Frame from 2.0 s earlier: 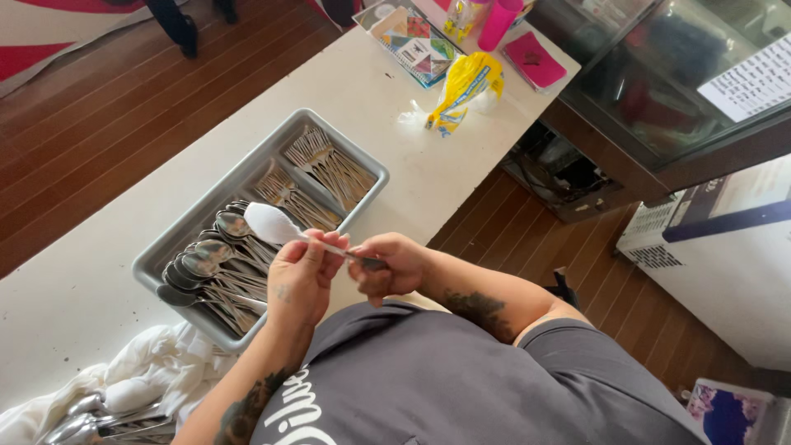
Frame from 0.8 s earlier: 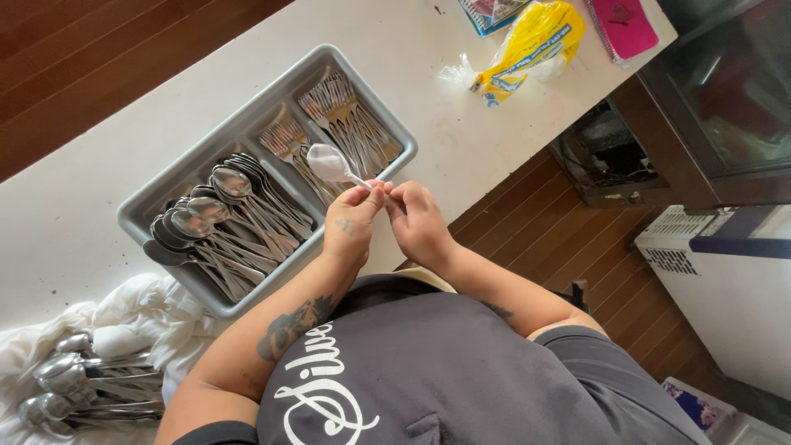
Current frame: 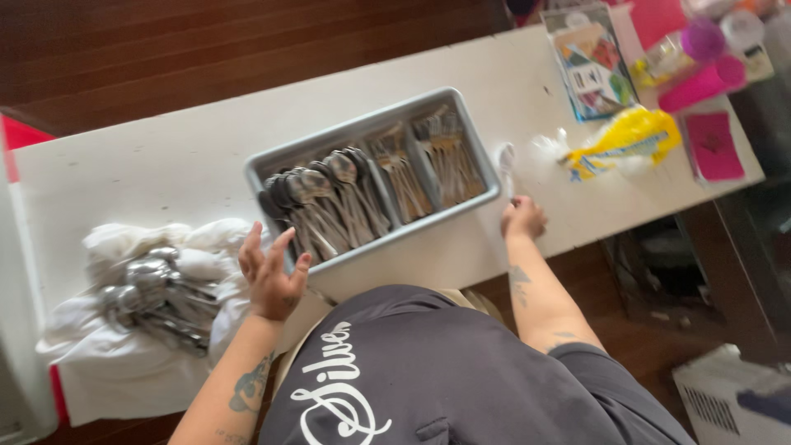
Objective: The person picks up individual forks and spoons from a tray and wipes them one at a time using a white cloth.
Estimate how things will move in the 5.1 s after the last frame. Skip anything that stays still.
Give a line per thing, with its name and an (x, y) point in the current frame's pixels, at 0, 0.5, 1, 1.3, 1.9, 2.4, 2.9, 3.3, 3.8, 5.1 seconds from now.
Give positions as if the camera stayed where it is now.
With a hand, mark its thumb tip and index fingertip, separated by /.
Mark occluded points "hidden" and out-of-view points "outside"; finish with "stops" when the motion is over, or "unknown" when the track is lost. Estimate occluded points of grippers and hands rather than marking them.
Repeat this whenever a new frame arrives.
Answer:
metal spoon and fork pair: hidden hidden hidden hidden hidden (416, 164) (410, 181) (423, 163) (444, 162) (340, 240)
left hand: (307, 256)/(290, 231) (243, 442)/(221, 430) outside/(272, 444) (265, 437)/(251, 431) (293, 292)/(283, 266) (339, 241)/(325, 212) (337, 243)/(327, 217) (335, 242)/(326, 218) (336, 241)/(327, 219) (250, 224)/(257, 210)
right hand: (510, 205)/(515, 200) (485, 218)/(506, 208) (470, 247)/(479, 236) (483, 282)/(484, 272) (374, 207)/(379, 201) (413, 193)/(422, 163) (407, 204)/(417, 201) (415, 190)/(420, 189) (439, 180)/(444, 162) (355, 255)/(340, 252)

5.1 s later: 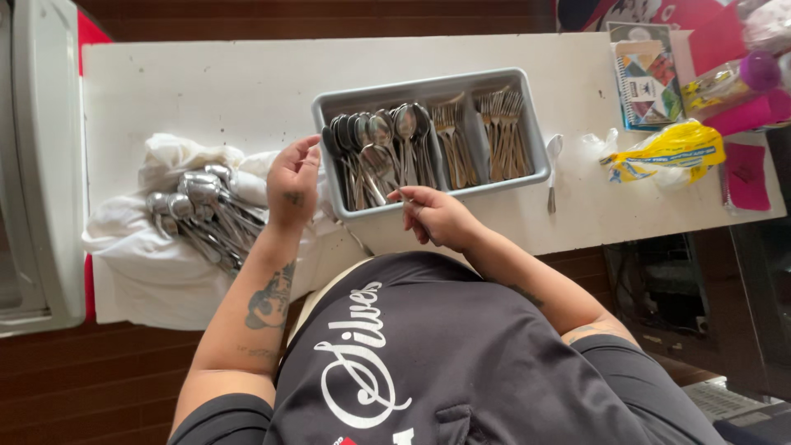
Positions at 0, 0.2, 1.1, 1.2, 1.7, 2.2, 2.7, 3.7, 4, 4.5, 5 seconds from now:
metal spoon and fork pair: (395, 189) (405, 187) (405, 195) (404, 195) (386, 158) (400, 157) (414, 160) (434, 159) (422, 163) (417, 167) (411, 171)
white paper napkin: (321, 173) (321, 173) (286, 179) (283, 180) (339, 183) (350, 188) (349, 190) (356, 190) (355, 185) (362, 191) (359, 196)
left hand: (314, 154)/(321, 142) (312, 185)/(309, 172) (295, 181)/(289, 178) (293, 177)/(287, 173) (333, 181)/(340, 175) (330, 194)/(345, 176) (342, 189)/(336, 170) (335, 224)/(337, 214) (354, 208)/(357, 194) (364, 204)/(364, 163) (359, 212)/(371, 204)
right hand: (408, 206)/(393, 202) (408, 198)/(400, 198) (397, 216)/(407, 218) (397, 217)/(408, 219) (380, 203)/(374, 172) (378, 186)/(382, 174) (392, 183)/(394, 168) (405, 177)/(412, 163) (395, 185)/(402, 172) (392, 190)/(395, 179) (390, 192)/(389, 188)

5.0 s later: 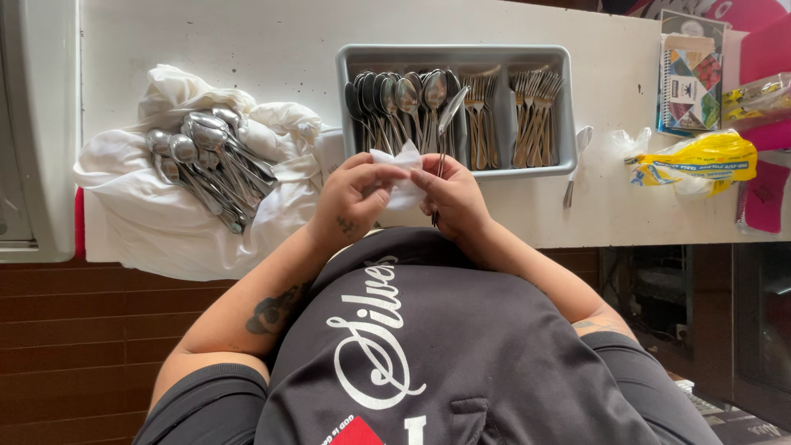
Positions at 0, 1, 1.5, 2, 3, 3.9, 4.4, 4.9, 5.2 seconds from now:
metal spoon and fork pair: (442, 151) (422, 160) (440, 155) (432, 148) (447, 146) (446, 146) (447, 137) (448, 150) (450, 150)
white paper napkin: (400, 172) (373, 160) (404, 173) (404, 171) (406, 152) (401, 151) (409, 153) (405, 158) (400, 152)
left hand: (386, 187)/(400, 181) (365, 168)/(359, 121) (376, 175)/(373, 131) (379, 181)/(380, 138) (351, 168)/(343, 119) (366, 150)/(358, 120) (366, 177)/(363, 139) (368, 173)/(363, 131) (364, 165)/(370, 133)
right hand: (418, 171)/(416, 166) (399, 199)/(403, 181) (417, 177)/(413, 169) (411, 187)/(408, 171) (419, 170)/(417, 160) (414, 168)/(415, 149) (426, 168)/(422, 153) (419, 173)/(420, 162) (427, 169)/(424, 159)

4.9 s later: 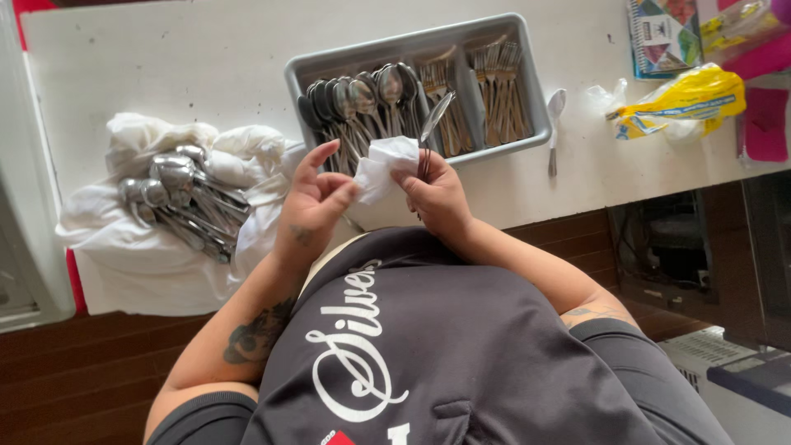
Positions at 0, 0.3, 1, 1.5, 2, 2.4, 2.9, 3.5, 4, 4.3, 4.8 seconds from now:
metal spoon and fork pair: (425, 151) (428, 150) (419, 157) (420, 158) (415, 160) (413, 162) (417, 160) (424, 157) (413, 173) (412, 165) (415, 163)
white paper napkin: (384, 167) (377, 163) (382, 185) (380, 187) (378, 185) (379, 192) (389, 173) (378, 180) (382, 205) (373, 187) (370, 185)
left hand: (349, 190)/(338, 148) (342, 184)/(341, 153) (386, 250)/(405, 241) (343, 191)/(351, 187) (351, 194)/(353, 173) (358, 191)/(371, 167) (268, 149)/(240, 106) (356, 168)/(364, 140) (330, 166)/(339, 159) (348, 176)/(374, 149) (347, 205)/(368, 144)
right hand: (401, 178)/(401, 167) (409, 172)/(405, 163) (398, 183)/(396, 163) (398, 180)/(397, 162) (393, 186)/(390, 174) (391, 189)/(387, 177) (399, 169)/(393, 173) (399, 179)/(403, 164) (401, 186)/(398, 189) (394, 185)/(386, 160) (391, 191)/(386, 149)

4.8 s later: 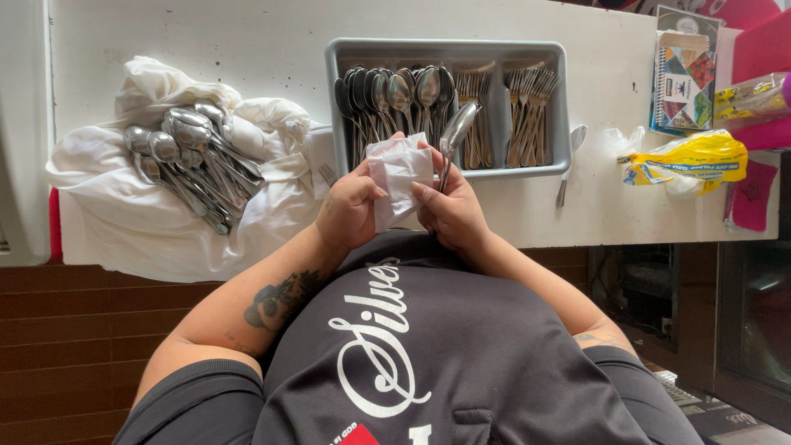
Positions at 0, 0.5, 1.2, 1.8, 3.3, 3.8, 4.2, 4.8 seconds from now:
metal spoon and fork pair: (446, 164) (447, 163) (446, 167) (444, 174) (398, 197) stops
white paper napkin: (399, 178) (400, 178) (400, 172) (396, 147) (356, 163) stops
left hand: (376, 194)/(405, 137) (375, 189)/(402, 139) (394, 179)/(399, 133) (405, 193)/(406, 131) (314, 133)/(370, 136) (327, 170)/(366, 142) (320, 164)/(365, 135) (334, 153)/(366, 142)
right hand: (418, 188)/(419, 146) (419, 188)/(418, 147) (418, 192)/(424, 143) (409, 200)/(421, 183) (403, 205)/(396, 224) stops

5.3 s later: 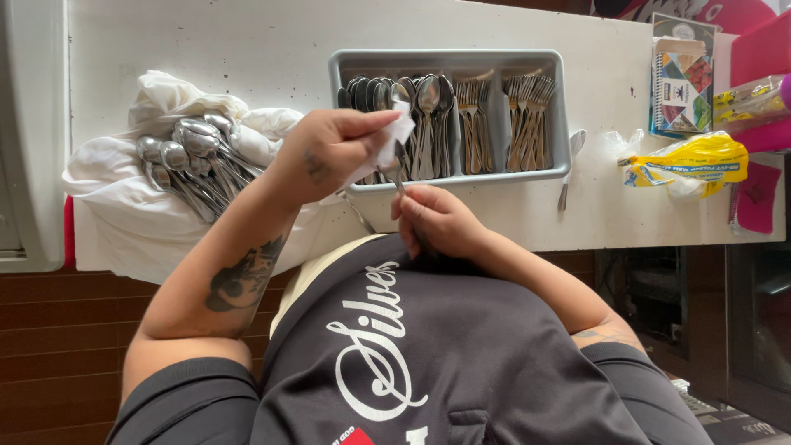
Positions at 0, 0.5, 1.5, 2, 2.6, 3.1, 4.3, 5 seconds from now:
metal spoon and fork pair: (400, 188) (422, 200) (403, 199) (417, 210) (419, 206) (426, 204) (416, 201) (399, 189)
white paper napkin: (392, 136) (437, 165) (402, 162) (386, 191) (421, 185) (427, 177) (416, 177) (385, 168)
left hand: (378, 141)/(397, 125) (432, 175)/(443, 72) (401, 159)/(410, 68) (392, 136)/(433, 143) (423, 189)/(426, 196) (406, 234)/(386, 214) (410, 167)/(418, 172) (389, 152)/(398, 156)
right hand: (402, 204)/(397, 218) (455, 162)/(465, 145) (420, 202)/(399, 175) (422, 163)/(431, 158) (427, 167)/(438, 160) (432, 161)/(442, 149) (427, 171)/(427, 165) (396, 224)/(390, 198)

